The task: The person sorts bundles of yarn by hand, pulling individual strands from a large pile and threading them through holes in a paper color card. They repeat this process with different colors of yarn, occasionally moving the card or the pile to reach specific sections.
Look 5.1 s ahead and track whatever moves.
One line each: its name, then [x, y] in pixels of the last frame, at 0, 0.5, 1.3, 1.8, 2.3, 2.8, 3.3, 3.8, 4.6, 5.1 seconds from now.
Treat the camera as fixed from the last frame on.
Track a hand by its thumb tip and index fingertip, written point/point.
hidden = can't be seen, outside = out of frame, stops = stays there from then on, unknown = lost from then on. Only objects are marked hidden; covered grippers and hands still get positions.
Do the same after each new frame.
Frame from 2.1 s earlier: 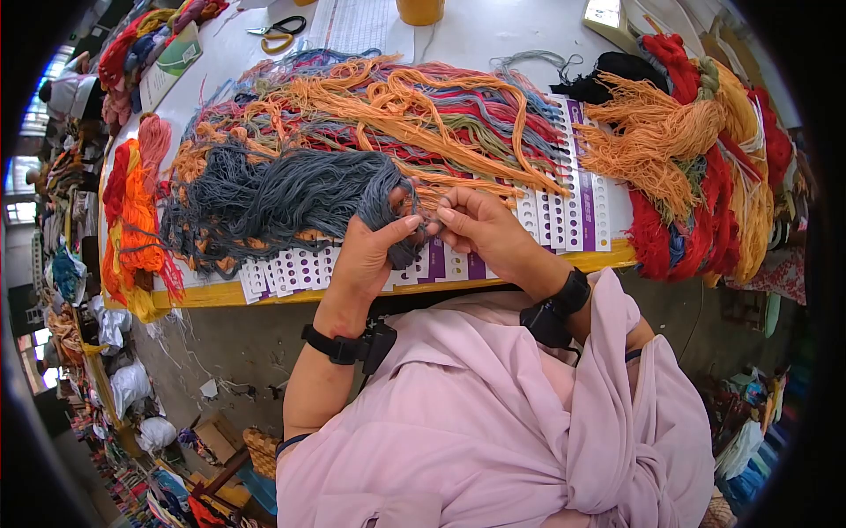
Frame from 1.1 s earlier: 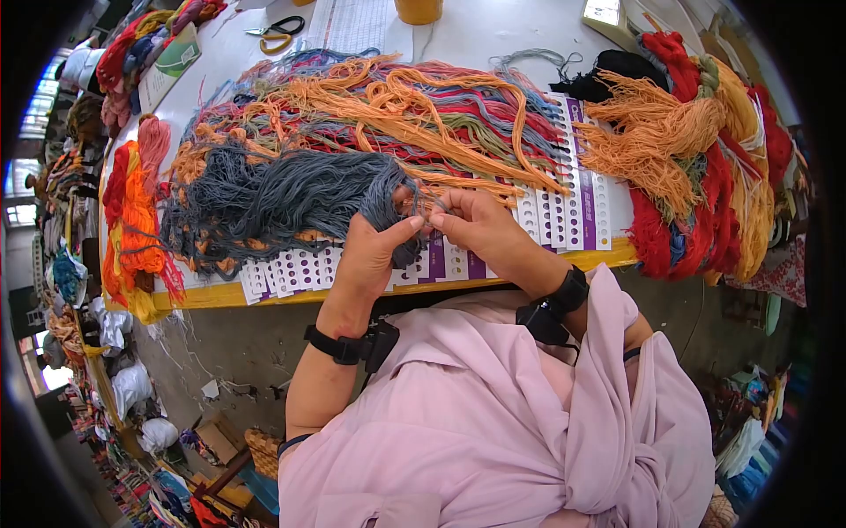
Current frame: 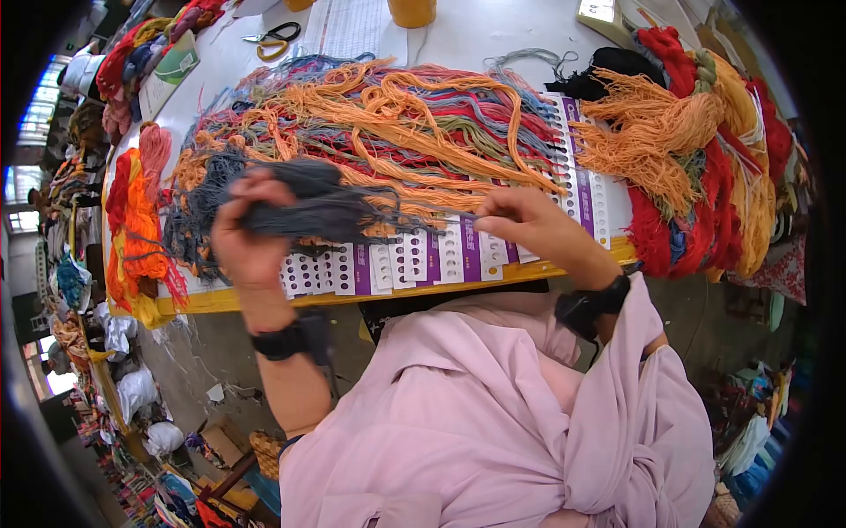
blue-gray yarn bundle: [284, 202] [203, 227] [336, 193] [327, 191] [334, 191] [265, 178] [350, 166] [343, 177] [340, 180] [347, 178]
blue-gray yarn strand: [443, 214] [694, 188] [599, 188] [592, 190] [582, 197] [408, 202] hidden hidden hidden hidden
left hand: [238, 202]/[238, 187] [111, 223]/[100, 217] [485, 237]/[476, 239] [471, 231]/[469, 234] [452, 203]/[456, 209] [207, 132]/[207, 137] [461, 165]/[488, 174] [465, 189]/[480, 181] [482, 209]/[479, 181] [481, 211]/[480, 184]
right hand: [486, 213]/[483, 222] [769, 174]/[772, 176] [501, 217]/[504, 218] [494, 221]/[493, 216] [497, 233]/[502, 230] [497, 230]/[504, 226] [524, 214]/[526, 210] [492, 205]/[485, 215] [496, 213]/[490, 219] [508, 200]/[501, 209]

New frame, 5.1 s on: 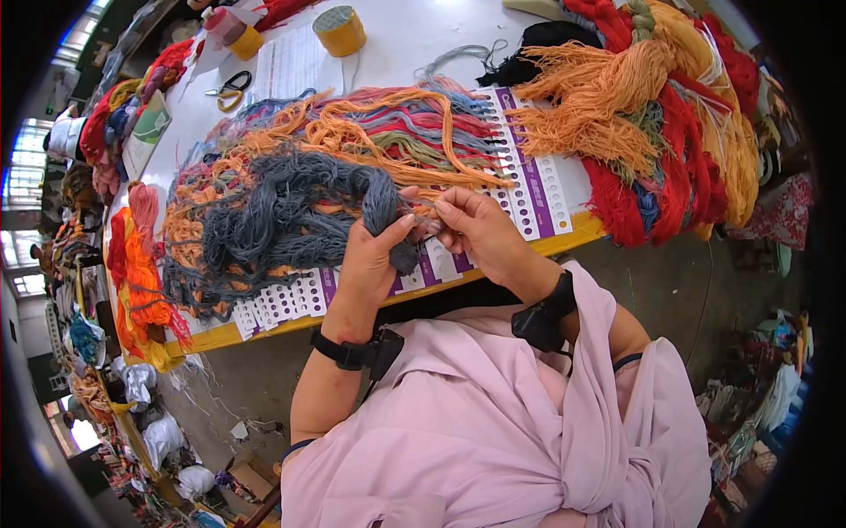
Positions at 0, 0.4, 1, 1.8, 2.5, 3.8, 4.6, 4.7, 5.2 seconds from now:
blue-gray yarn bundle: [288, 211] [288, 210] [290, 209] [250, 227] [302, 206] [297, 208] [255, 222] [258, 209] [288, 213]
blue-gray yarn strand: hidden hidden hidden [482, 169] [563, 192] [568, 193] [371, 208] [372, 212] hidden
left hand: [414, 217]/[413, 191] [410, 220]/[412, 193] [413, 220]/[413, 190] [159, 227]/[162, 218] [430, 207]/[436, 213] [428, 220]/[424, 225] [223, 177]/[228, 177] [282, 169]/[297, 172] [383, 191]/[409, 182]
right hand: [441, 201]/[436, 211] [442, 198]/[435, 212] [443, 196]/[434, 213] [601, 139]/[594, 139] [476, 200]/[473, 204] [465, 215]/[469, 209] [467, 219]/[475, 220] [459, 217]/[465, 216] [416, 211]/[417, 216]

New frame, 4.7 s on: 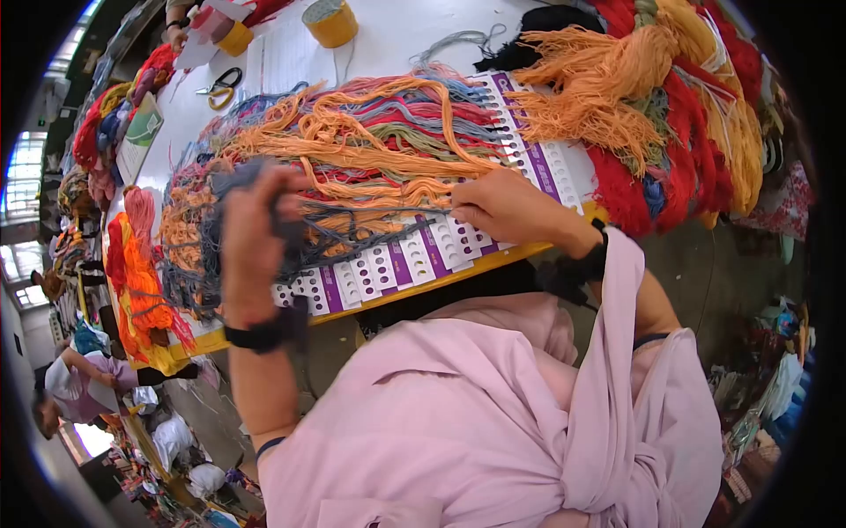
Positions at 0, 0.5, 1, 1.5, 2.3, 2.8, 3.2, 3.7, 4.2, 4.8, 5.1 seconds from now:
blue-gray yarn bundle: [251, 211] [283, 213] [286, 212] [230, 228] [212, 243] [294, 182] [298, 184] [298, 188] [299, 188] [312, 186] [260, 221]
blue-gray yarn strand: hidden hidden [414, 201] [609, 172] [732, 212] [637, 199] [618, 194] [609, 188] [606, 190] [425, 192] [379, 191]
left hand: [274, 168]/[290, 170] [381, 186]/[408, 175] [384, 192]/[410, 190] [127, 240]/[132, 242] [80, 254]/[83, 249] [409, 179]/[422, 189] [457, 202]/[462, 201] [445, 203]/[444, 199] [450, 198]/[445, 200] [321, 164]/[320, 176] [229, 162]/[238, 170]
right hand: [460, 210]/[467, 208] [416, 205]/[417, 210] [428, 213]/[428, 223] [764, 176]/[763, 186] unknown

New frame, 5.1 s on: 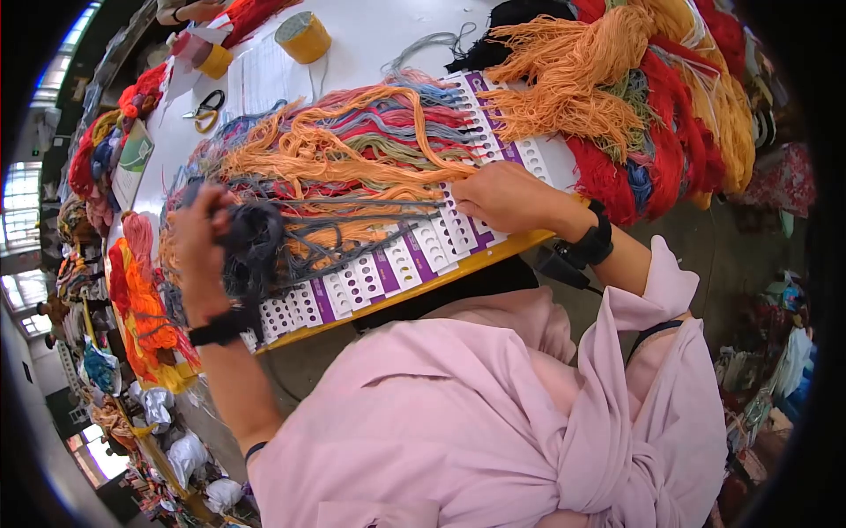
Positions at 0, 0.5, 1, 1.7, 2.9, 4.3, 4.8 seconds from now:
blue-gray yarn bundle: [249, 240] [277, 201] [277, 202] [280, 199] [316, 206] [322, 204] [326, 201]
blue-gray yarn strand: hidden hidden [396, 204] [404, 206] [601, 194] stops
left hand: [214, 187]/[223, 194] [369, 188]/[405, 177] [377, 205]/[387, 180] [398, 211]/[395, 184] [458, 190]/[462, 196] [447, 196]/[441, 204] [440, 193]/[435, 199]
right hand: [462, 206]/[470, 203] [398, 216]/[399, 219] [413, 206]/[411, 216] [419, 207]/[417, 221] [484, 183]/[487, 183] [479, 200]/[480, 186] [482, 201]/[481, 185]

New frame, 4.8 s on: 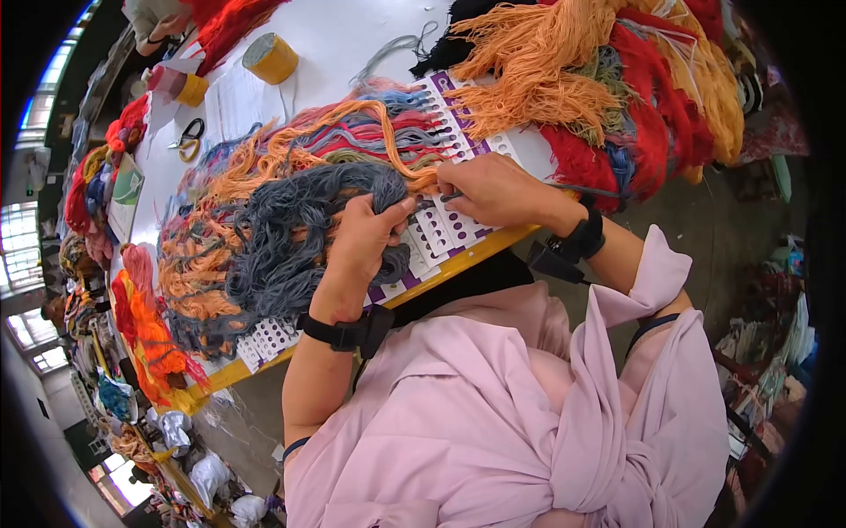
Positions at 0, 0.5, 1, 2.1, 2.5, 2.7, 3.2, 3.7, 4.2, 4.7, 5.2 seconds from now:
blue-gray yarn bundle: [301, 222] [305, 221] [254, 238] [277, 217] [275, 219] [276, 218] [278, 218] [273, 223] [250, 249] [317, 188] [322, 192]
blue-gray yarn strand: [582, 189] [436, 197] [359, 204] hidden hidden hidden hidden hidden hidden hidden hidden
blue-gray yarn strand: hidden hidden hidden [390, 206] [396, 214] [398, 215] [394, 212] [392, 209] [530, 187] [467, 175] [456, 172]
left hand: [411, 201]/[408, 207] [425, 201]/[430, 203] [195, 218]/[201, 215] [362, 205]/[375, 184] [381, 216]/[375, 183] [380, 216]/[375, 185] [383, 218]/[375, 185] [352, 220]/[362, 206] [133, 278]/[134, 278] [429, 176]/[437, 179] [461, 193]/[457, 191]
right hand: [456, 203]/[453, 187] [457, 199]/[461, 196] [457, 196]/[462, 193] [406, 203]/[404, 212] [411, 206]/[407, 215] [412, 205]/[408, 216] [400, 218]/[401, 221] [414, 217]/[412, 223] [746, 153]/[743, 156] [474, 175]/[479, 178] [468, 179]/[468, 174]

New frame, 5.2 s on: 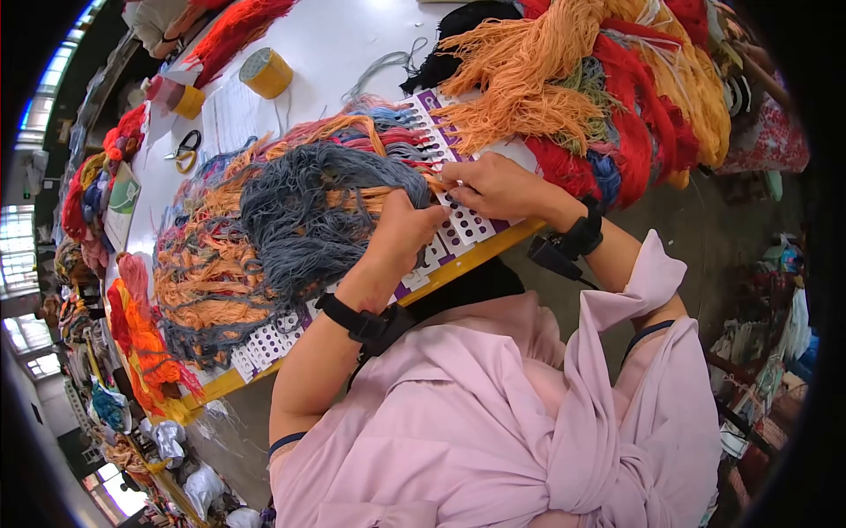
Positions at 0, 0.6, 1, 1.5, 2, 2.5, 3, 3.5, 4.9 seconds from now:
blue-gray yarn bundle: [315, 205] [311, 204] [314, 203] [266, 245] [293, 215] [289, 216] [289, 216] [290, 216] [320, 203]
blue-gray yarn strand: [443, 185] [440, 192] [444, 189] [357, 210] hidden hidden hidden hidden hidden
left hand: [448, 205]/[444, 203] [423, 204]/[419, 208] [440, 200]/[442, 204] [184, 220]/[193, 219] [347, 204]/[379, 189] [338, 210]/[371, 194] [340, 211]/[372, 197] [339, 211]/[372, 198] [438, 184]/[444, 186]
right hand: [455, 191]/[454, 186] [460, 199]/[462, 191] [456, 190]/[463, 199] [459, 191]/[465, 194] [376, 226]/[378, 229] [377, 228]/[376, 231] [372, 229]/[371, 232] [375, 231]/[374, 233] [480, 181]/[483, 182]

